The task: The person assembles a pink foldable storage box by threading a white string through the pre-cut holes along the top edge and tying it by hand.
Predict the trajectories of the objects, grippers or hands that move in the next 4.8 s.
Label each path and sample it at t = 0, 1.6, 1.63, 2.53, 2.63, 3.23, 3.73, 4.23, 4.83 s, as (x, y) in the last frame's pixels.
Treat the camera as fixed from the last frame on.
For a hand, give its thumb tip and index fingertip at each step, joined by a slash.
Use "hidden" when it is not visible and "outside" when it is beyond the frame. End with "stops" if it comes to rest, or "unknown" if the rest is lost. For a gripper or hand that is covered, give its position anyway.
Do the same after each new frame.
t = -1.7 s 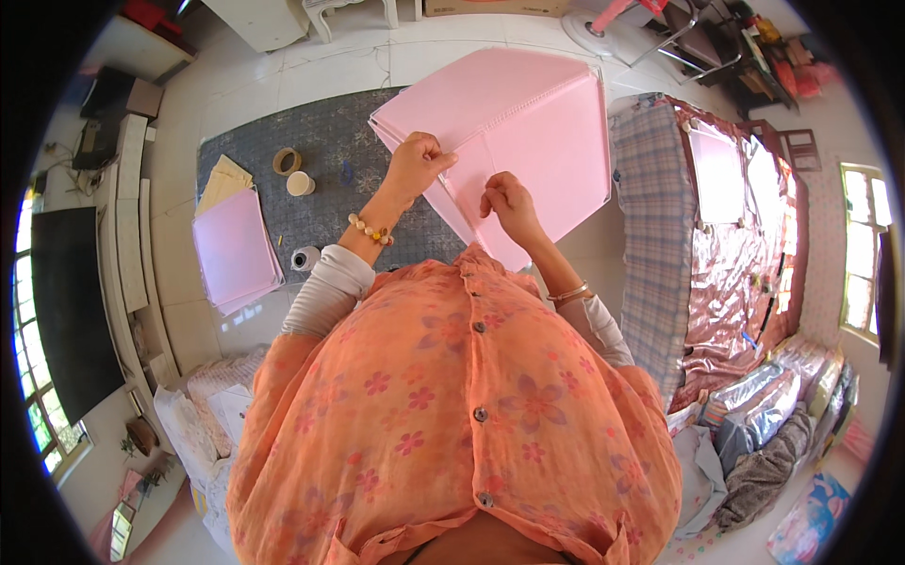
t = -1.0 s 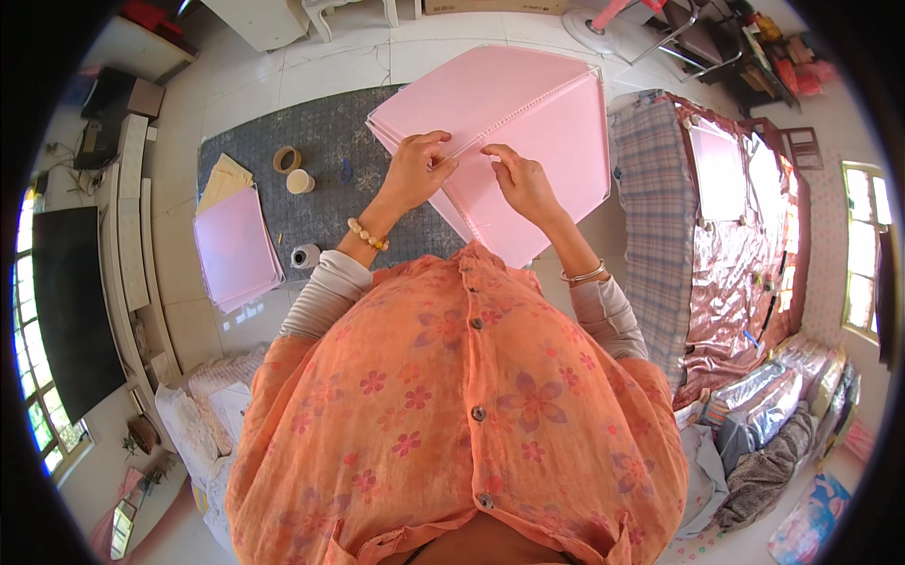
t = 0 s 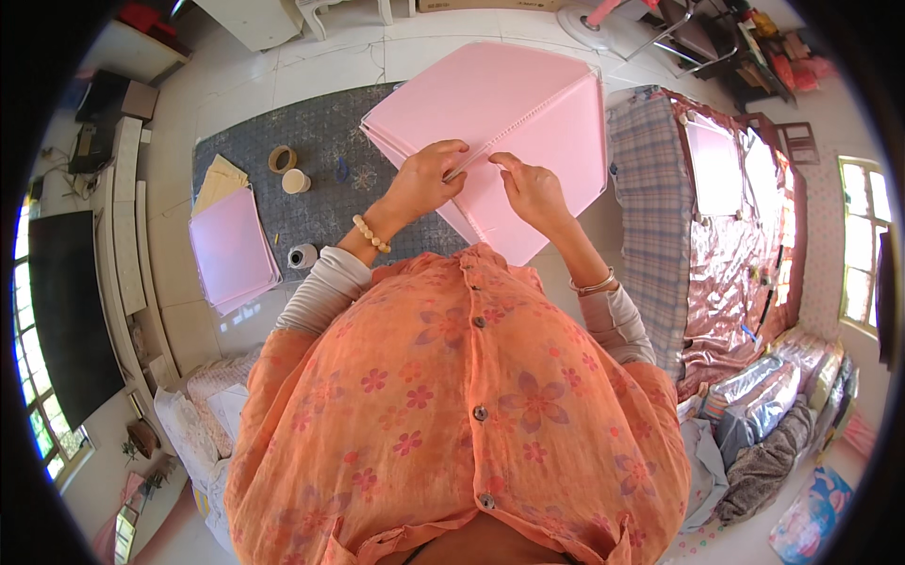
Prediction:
needle with white string: (485, 158) (467, 109) (465, 111) (476, 162) (477, 162) (485, 167) (493, 145) (471, 152) (489, 73)
left hand: (462, 175)/(446, 174) (472, 181)/(456, 182) (473, 182)/(458, 182) (456, 174)/(434, 181) (456, 175)/(433, 181) (468, 186)/(460, 181) (473, 189)/(456, 192) (470, 189)/(448, 191) (460, 176)/(442, 178)
right hand: (506, 173)/(495, 160) (464, 101)/(465, 109) (464, 86)/(461, 97) (496, 170)/(484, 159) (496, 173)/(485, 160) (496, 172)/(494, 167) (506, 153)/(505, 146) (480, 152)/(484, 154) (495, 79)/(504, 91)

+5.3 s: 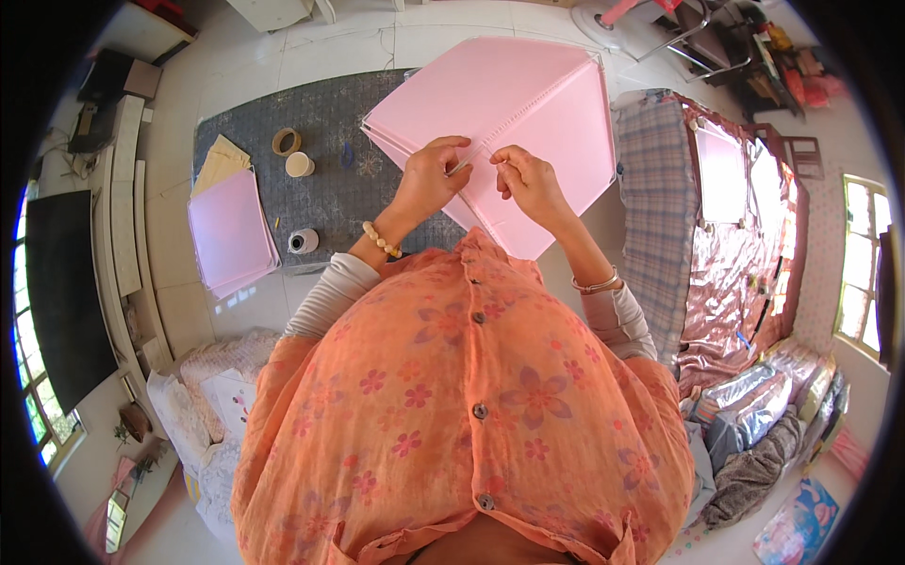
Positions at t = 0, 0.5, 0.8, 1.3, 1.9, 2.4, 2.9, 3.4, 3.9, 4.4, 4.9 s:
needle with white string: (488, 158) (488, 159) (491, 163) (494, 160) (495, 142) (464, 119) (533, 120) (503, 179) (497, 181) (497, 176) (491, 167)
left hand: (468, 167)/(445, 173) (466, 166)/(440, 173) (471, 171)/(446, 178) (478, 179)/(460, 182) (486, 192)/(470, 191) (485, 186)/(468, 188) (470, 181)/(453, 184) (474, 192)/(457, 194) (472, 189)/(454, 193) (474, 191)/(475, 180) (470, 191)/(458, 192)
right hand: (503, 167)/(493, 165) (505, 166)/(496, 158) (506, 168)/(499, 160) (496, 166)/(499, 163) (505, 148)/(507, 149) (459, 113)/(460, 125) (540, 119)/(536, 120) (515, 192)/(512, 188) (513, 191)/(505, 185) (513, 185)/(506, 179) (499, 174)/(501, 170)

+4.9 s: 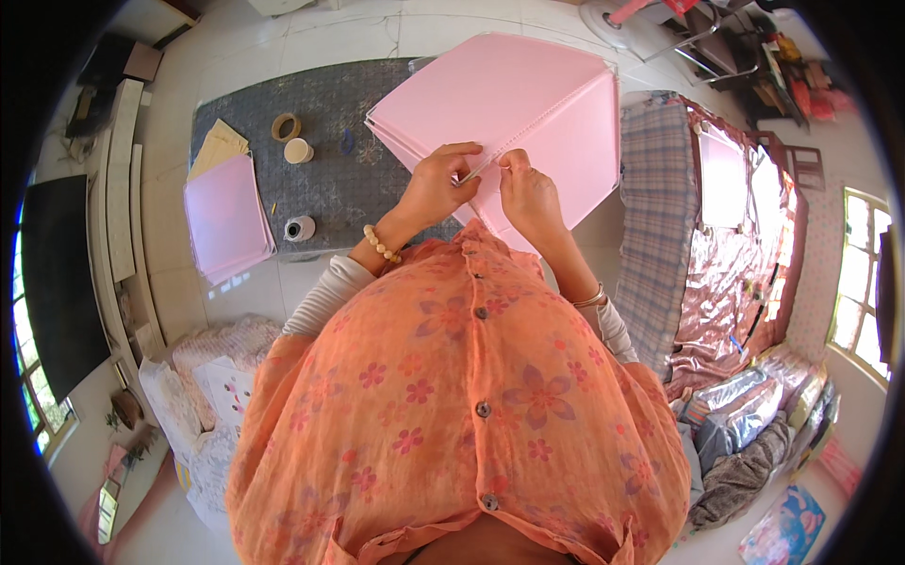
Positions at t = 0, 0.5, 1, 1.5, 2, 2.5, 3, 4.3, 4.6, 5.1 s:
needle with white string: (496, 160) (498, 144) (469, 118) (513, 111) (495, 168) (490, 169) (494, 170) (463, 127) (488, 118) (507, 177)
left hand: (474, 183)/(461, 184) (480, 182)/(464, 180) (481, 186)/(479, 173) (476, 183)/(459, 185) (473, 177)/(460, 178) (472, 179)/(459, 180) (477, 184)/(466, 182) (477, 186)/(474, 174) (474, 180)/(466, 172) (473, 179)/(460, 182)
right hand: (504, 168)/(506, 163) (508, 143)/(509, 145) (466, 106)/(465, 114) (523, 112)/(526, 114) (509, 185)/(504, 174) (510, 183)/(500, 172) (504, 176)/(500, 171) (458, 115)/(460, 129) (489, 110)/(489, 121) (513, 175)/(510, 174)

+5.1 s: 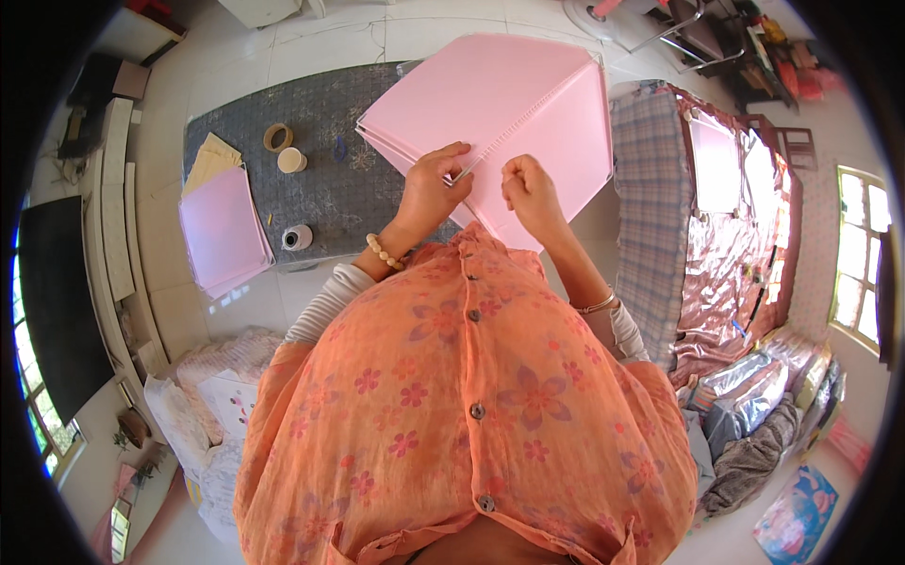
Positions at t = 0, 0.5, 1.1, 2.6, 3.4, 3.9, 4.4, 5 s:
pink foldable storage box: (495, 133) (495, 133) (495, 133) (495, 133) (495, 133) (498, 131) (484, 117) (454, 144)
needle with white string: (502, 174) (482, 171) (488, 169) (479, 127) (480, 155) (470, 120) (565, 130) (491, 241)
left hand: (469, 178)/(456, 181) (468, 177)/(456, 181) (473, 183)/(459, 186) (483, 200)/(467, 199) (472, 158)/(471, 146) (476, 126)/(482, 136) (564, 133)/(561, 140) (500, 246)/(499, 248)
right hand: (508, 172)/(505, 171) (493, 183)/(485, 176) (502, 171)/(494, 166) (479, 117)/(480, 122) (490, 153)/(485, 154) (547, 219)/(540, 218) (529, 200)/(524, 197) (496, 244)/(488, 235)

